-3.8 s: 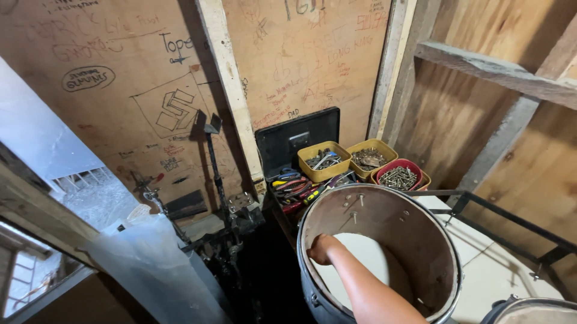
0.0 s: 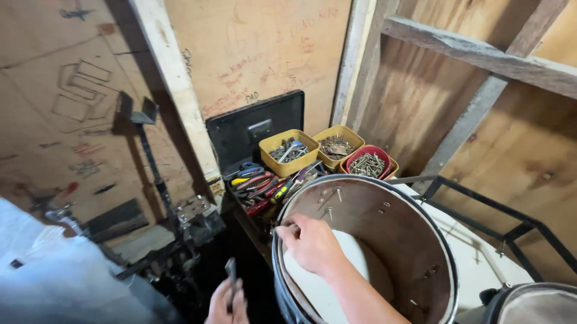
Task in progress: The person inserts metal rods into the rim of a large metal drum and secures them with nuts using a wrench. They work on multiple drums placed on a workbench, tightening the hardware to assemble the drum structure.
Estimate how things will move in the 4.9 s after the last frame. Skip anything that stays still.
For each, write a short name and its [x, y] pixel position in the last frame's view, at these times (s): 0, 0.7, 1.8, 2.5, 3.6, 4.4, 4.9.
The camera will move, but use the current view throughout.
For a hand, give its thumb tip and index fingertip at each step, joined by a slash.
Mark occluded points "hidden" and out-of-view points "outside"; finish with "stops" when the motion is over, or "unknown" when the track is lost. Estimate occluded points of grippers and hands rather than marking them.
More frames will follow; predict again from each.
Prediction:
open drum shell with brown interior: [363, 254] [373, 268] [403, 248] [403, 247] [397, 247] stops
L-shaped metal socket wrench: [231, 281] [327, 230] [336, 231] [343, 224] [362, 219] [378, 193] [369, 209]
left hand: [238, 281]/[233, 271] [285, 259]/[267, 265] [338, 249]/[336, 240] [340, 244]/[330, 237] [314, 254]/[289, 255] [299, 282]/[297, 287] [308, 216]/[292, 207]
right hand: [281, 232]/[282, 233] [322, 221]/[327, 202] [347, 238]/[332, 233] [342, 226]/[344, 222] [360, 214]/[362, 203] [386, 200]/[396, 205] [378, 202]/[378, 202]

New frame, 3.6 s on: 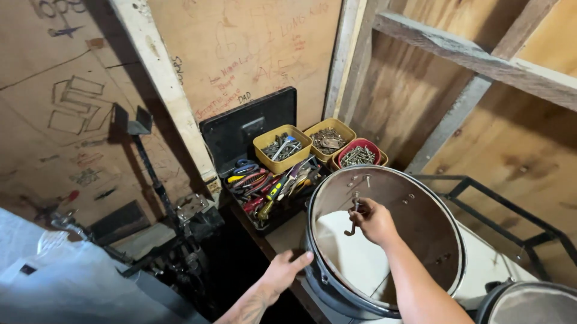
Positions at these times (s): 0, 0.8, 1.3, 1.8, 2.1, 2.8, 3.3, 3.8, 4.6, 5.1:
L-shaped metal socket wrench: [354, 216] [368, 193] [361, 208] [343, 212] [340, 222] [325, 224] [324, 219] [321, 221] [319, 221] [320, 228]
left hand: [310, 253]/[287, 252] [297, 277]/[296, 282] [304, 220]/[289, 209] [335, 209]/[340, 204] [332, 208]/[329, 200] [318, 204]/[303, 203] [316, 206]/[303, 202] [314, 207]/[303, 203] [323, 216]/[302, 203] [322, 214]/[303, 204]
right hand: [353, 212]/[354, 201] [376, 199]/[385, 205] [368, 202]/[369, 201] [341, 217]/[341, 209] [333, 217]/[332, 211] [321, 225]/[320, 222] [319, 224]/[319, 222] [316, 224]/[317, 225] [316, 220]/[317, 222] [319, 222]/[319, 229]

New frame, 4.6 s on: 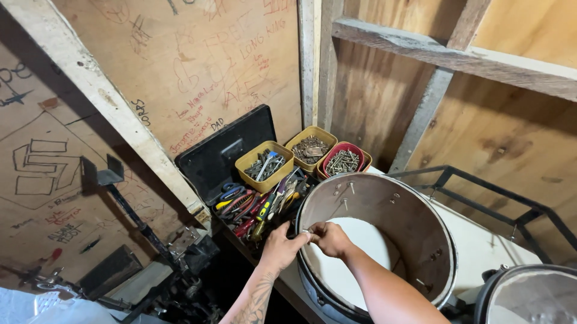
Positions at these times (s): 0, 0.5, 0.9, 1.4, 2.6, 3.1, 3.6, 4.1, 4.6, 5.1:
L-shaped metal socket wrench: [309, 235] [310, 243] [311, 249] [312, 249] [314, 235] [314, 234] [312, 234] [311, 243] [311, 246] [318, 238]

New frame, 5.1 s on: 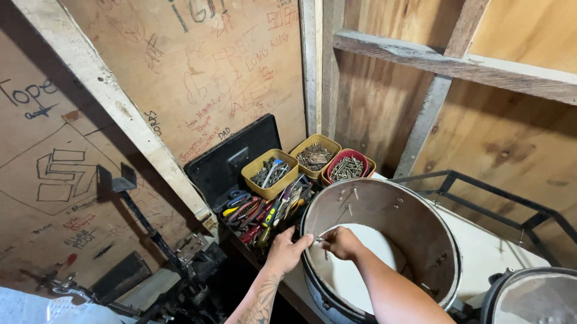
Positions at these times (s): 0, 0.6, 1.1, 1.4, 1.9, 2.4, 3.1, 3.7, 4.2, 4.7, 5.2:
open drum shell with brown interior: [380, 252] [380, 252] [380, 252] [380, 252] [382, 251] [380, 252] [373, 257] [361, 232] [381, 233] [397, 236] [403, 238]
L-shaped metal socket wrench: [323, 244] [318, 239] [315, 245] [317, 246] [318, 246] [318, 254] [416, 210] outside outside [426, 274] [357, 239]
left hand: [311, 236]/[296, 228] [310, 236]/[302, 230] [311, 234]/[296, 227] [311, 235]/[294, 227] [311, 235]/[308, 229] [311, 234]/[293, 227] [339, 286]/[303, 258] [320, 248]/[300, 223] [331, 227]/[329, 207] [349, 220]/[343, 197] [330, 224]/[325, 220]
right hand: [316, 245]/[320, 247] [309, 241]/[312, 241] [307, 240]/[309, 244] [310, 239]/[313, 246] [311, 238]/[311, 244] [312, 242]/[312, 250] [408, 210]/[410, 207] outside outside [420, 269]/[423, 259] [352, 234]/[349, 232]

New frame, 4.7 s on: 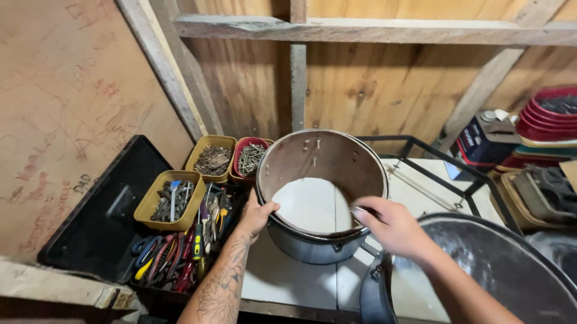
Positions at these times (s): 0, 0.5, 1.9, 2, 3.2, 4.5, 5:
L-shaped metal socket wrench: [362, 212] [293, 215] [280, 215] [280, 214] hidden [287, 213] [294, 218]
left hand: [281, 203]/[264, 185] [265, 216]/[257, 214] [266, 242]/[261, 243] [264, 234]/[260, 236] [281, 212]/[261, 212] [281, 209]/[260, 210] [281, 210]/[264, 212]
right hand: [358, 212]/[354, 202] [287, 213]/[283, 213] [282, 219]/[277, 217] [282, 219]/[277, 217] [289, 216]/[289, 218] [300, 215]/[290, 220] [297, 216]/[282, 223]

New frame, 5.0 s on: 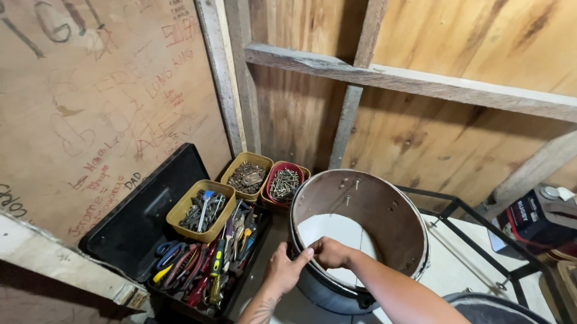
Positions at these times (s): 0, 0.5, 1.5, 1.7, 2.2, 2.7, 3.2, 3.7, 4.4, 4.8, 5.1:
right hand: [323, 259]/[306, 262] [316, 253]/[317, 258] [319, 253]/[311, 258] [315, 257]/[303, 258] [317, 255]/[309, 258] [321, 255]/[312, 259] [319, 256]/[308, 261] [317, 256]/[310, 260] [316, 253]/[314, 259] [318, 254]/[317, 257] [318, 254]/[309, 259]

